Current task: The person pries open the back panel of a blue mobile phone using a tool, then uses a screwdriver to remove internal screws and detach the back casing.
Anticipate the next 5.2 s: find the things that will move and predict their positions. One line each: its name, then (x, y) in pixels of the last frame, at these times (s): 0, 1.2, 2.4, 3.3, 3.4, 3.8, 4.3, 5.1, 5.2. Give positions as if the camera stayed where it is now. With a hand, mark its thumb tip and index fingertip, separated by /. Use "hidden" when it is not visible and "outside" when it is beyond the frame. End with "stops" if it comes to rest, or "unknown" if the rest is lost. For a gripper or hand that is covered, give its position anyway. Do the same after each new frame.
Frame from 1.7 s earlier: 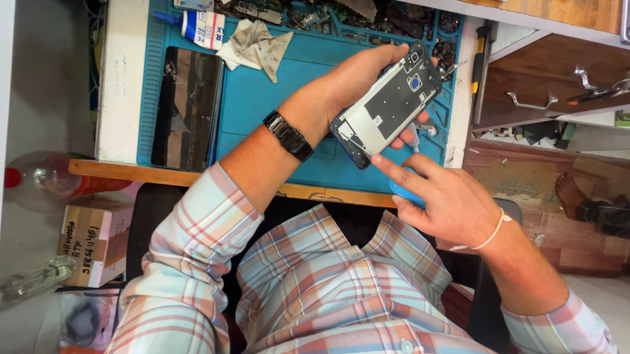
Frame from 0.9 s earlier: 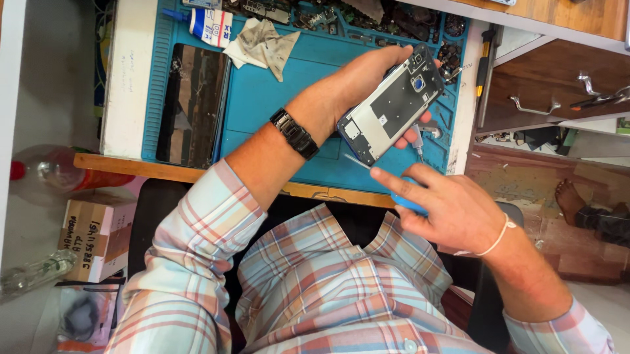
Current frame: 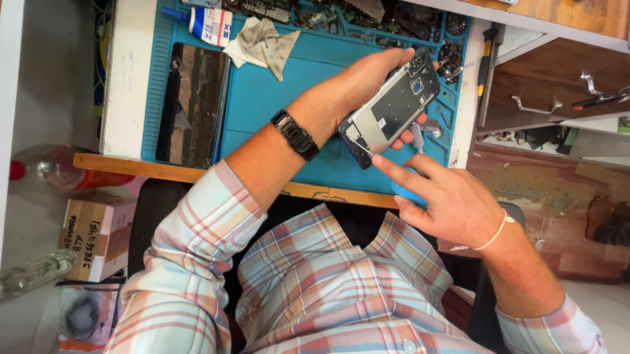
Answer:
phone body with exposed internals: (390, 108) (385, 102) (381, 98) (380, 96) (380, 95) (383, 93) (386, 95) stops
blue electric rotary tool: (408, 191) (421, 200) (419, 204) (408, 203) (409, 202) (418, 208) (423, 207) (441, 197) (435, 201)
left hand: (409, 52)/(438, 66) (401, 43)/(433, 69) (394, 37)/(430, 55) (393, 35)/(429, 54) (393, 35)/(429, 54) (395, 32)/(433, 63) (398, 33)/(435, 66) (400, 33)/(443, 64) (399, 32)/(440, 70)
right hand: (401, 202)/(375, 159) (417, 214)/(387, 177) (415, 216)/(386, 175) (401, 215)/(378, 169) (403, 215)/(381, 168) (412, 220)/(389, 178) (417, 217)/(395, 175) (430, 204)/(423, 158) (425, 209)/(416, 164)

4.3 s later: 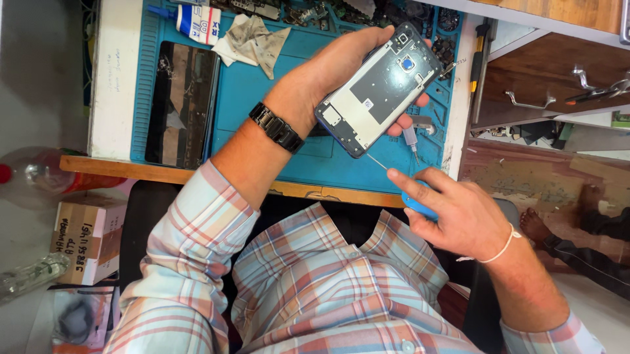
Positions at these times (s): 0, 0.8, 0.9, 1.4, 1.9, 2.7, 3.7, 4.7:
blue electric rotary tool: (418, 203) (436, 192) (430, 197) (456, 174) (443, 186) (457, 174) (437, 190) (478, 164)
left hand: (390, 27)/(428, 60) (392, 27)/(436, 58) (391, 26)/(433, 64) (401, 24)/(453, 46) (397, 23)/(449, 46) (402, 26)/(451, 48) (398, 29)/(446, 48) (408, 30)/(449, 54)
right hand: (413, 213)/(390, 171) (425, 200)/(417, 154) (420, 205)/(411, 159) (442, 180)/(449, 129) (430, 194)/(430, 145) (444, 180)/(451, 130) (422, 199)/(413, 156) (462, 167)/(473, 114)

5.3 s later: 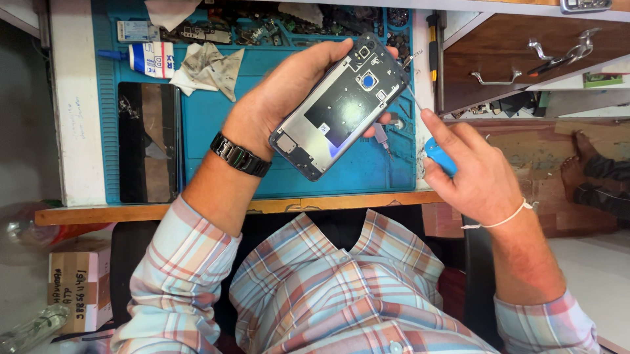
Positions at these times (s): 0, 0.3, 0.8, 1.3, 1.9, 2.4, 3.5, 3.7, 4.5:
phone body with exposed internals: (340, 108) (337, 109) (336, 99) (335, 99) (337, 103) (338, 102) (330, 118) (335, 132) (342, 125)
blue electric rotary tool: (440, 156) (437, 156) (418, 184) (384, 212) (373, 207) (369, 199) (412, 169) (405, 164) (377, 152)
left hand: (350, 38)/(396, 54) (350, 44)/(392, 57) (334, 36)/(381, 46) (334, 34)/(378, 50) (340, 41)/(379, 56) (341, 41)/(383, 54) (352, 29)/(365, 56) (374, 57)/(369, 68) (363, 53)/(369, 51)
right hand: (426, 163)/(425, 109) (427, 164)/(424, 108) (406, 191)/(399, 142) (377, 223)/(354, 182) (365, 217)/(339, 175) (363, 210)/(338, 167) (402, 169)/(407, 109) (395, 157)/(405, 94) (365, 151)/(380, 90)

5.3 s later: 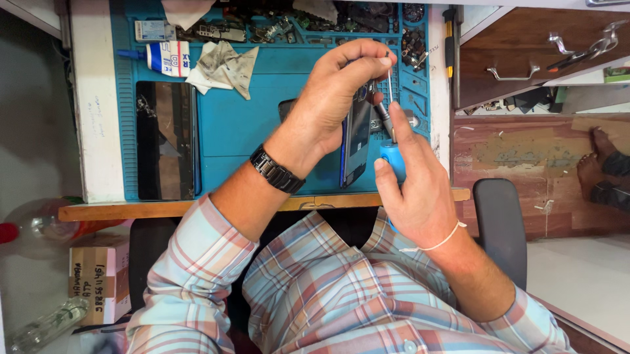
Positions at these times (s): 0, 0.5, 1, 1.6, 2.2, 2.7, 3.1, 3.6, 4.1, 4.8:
phone body with exposed internals: (357, 135) (357, 134) (355, 135) (330, 91) (321, 134) (390, 153) (274, 130) (271, 126) (248, 123) (275, 147)
blue electric rotary tool: (394, 163) (394, 164) (393, 166) (412, 208) (467, 165) (467, 163) (421, 135) (404, 122) (381, 101) (402, 62)
black phone back cover: (288, 109) (288, 109) (288, 109) (288, 109) (288, 109) (288, 109) (288, 109) (288, 109) (342, 118) (343, 77)
left hand: (382, 62)/(389, 61) (381, 63)/(390, 63) (381, 64)/(390, 64) outside/(327, 15) (380, 83)/(379, 89) (398, 182)/(406, 178) (323, 87)/(326, 91) (321, 92)/(319, 99) (280, 73)/(273, 68) (318, 132)/(309, 118)
right hand: (381, 162)/(398, 105) (382, 164)/(398, 108) (381, 166)/(396, 108) (407, 201)/(412, 141) (451, 155)/(459, 113) (451, 152)/(456, 112) (413, 146)/(419, 116) (399, 131)/(404, 109) (372, 117)/(367, 89) (386, 65)/(392, 57)

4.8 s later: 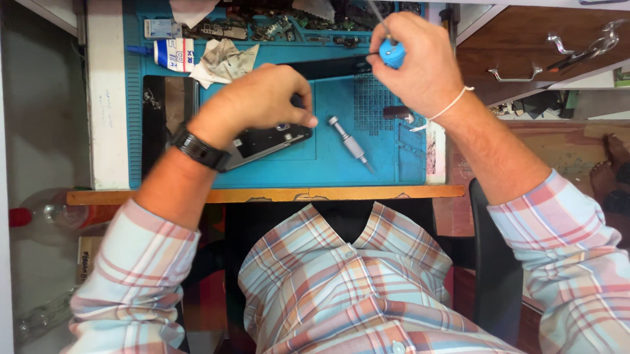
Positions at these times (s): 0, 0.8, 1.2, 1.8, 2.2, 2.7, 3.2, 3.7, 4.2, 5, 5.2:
phone body with exposed internals: (264, 140) (236, 130) stops
blue electric rotary tool: (393, 54) (433, 78) (461, 65) (388, 183) (371, 186) (369, 185) (354, 187) (364, 189) (355, 187) (339, 189) (338, 191)
black phone back cover: (327, 68) (354, 114) (339, 38) outside (283, 4) (281, 13) (283, 18) (273, 18) (271, 20) (271, 17) (266, 17)
left hand: (311, 125)/(303, 112) (289, 29)/(325, 72) (308, 19)/(378, 37) outside outside outside outside outside/(350, 4) outside/(350, 4) outside/(350, 9) outside/(347, 7)
right hand: (377, 57)/(382, 49) (404, 100)/(412, 81) (438, 66)/(458, 28) (380, 186)/(382, 123) (362, 188)/(365, 129) (360, 185)/(366, 126) (347, 195)/(345, 134) (353, 193)/(358, 133) (350, 194)/(349, 134) (332, 195)/(333, 133) (328, 198)/(336, 138)

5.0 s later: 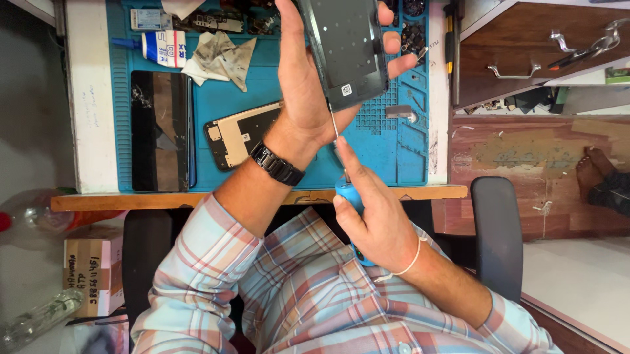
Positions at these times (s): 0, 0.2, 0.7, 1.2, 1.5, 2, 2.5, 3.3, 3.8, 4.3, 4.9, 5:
blue electric rotary tool: (348, 197) (347, 198) (336, 203) (333, 199) (331, 197) (337, 196) (334, 195) (338, 194) (337, 187) stops
black phone back cover: (344, 41) (340, 41) (330, 41) (323, 45) (324, 48) (328, 47) (333, 52) (326, 53) (332, 54) (324, 57) (327, 57) (318, 57)
left hand: (275, 2)/(370, 16) outside/(368, 14) outside/(355, 14) outside/(334, 32) outside/(338, 26) outside/(342, 31) outside/(346, 35) outside/(343, 35) (299, 1)/(348, 39) (292, 1)/(345, 31) (297, 2)/(347, 35) outside/(343, 31)
right hand: (340, 202)/(344, 140) (336, 204)/(345, 144) (328, 210)/(332, 147) (325, 207)/(331, 142) (323, 205)/(328, 140) (330, 203)/(335, 141) (324, 200)/(330, 137) (330, 200)/(336, 138) (327, 191)/(335, 127) (326, 196)/(331, 133) (324, 189)/(327, 126) (325, 193)/(328, 129)

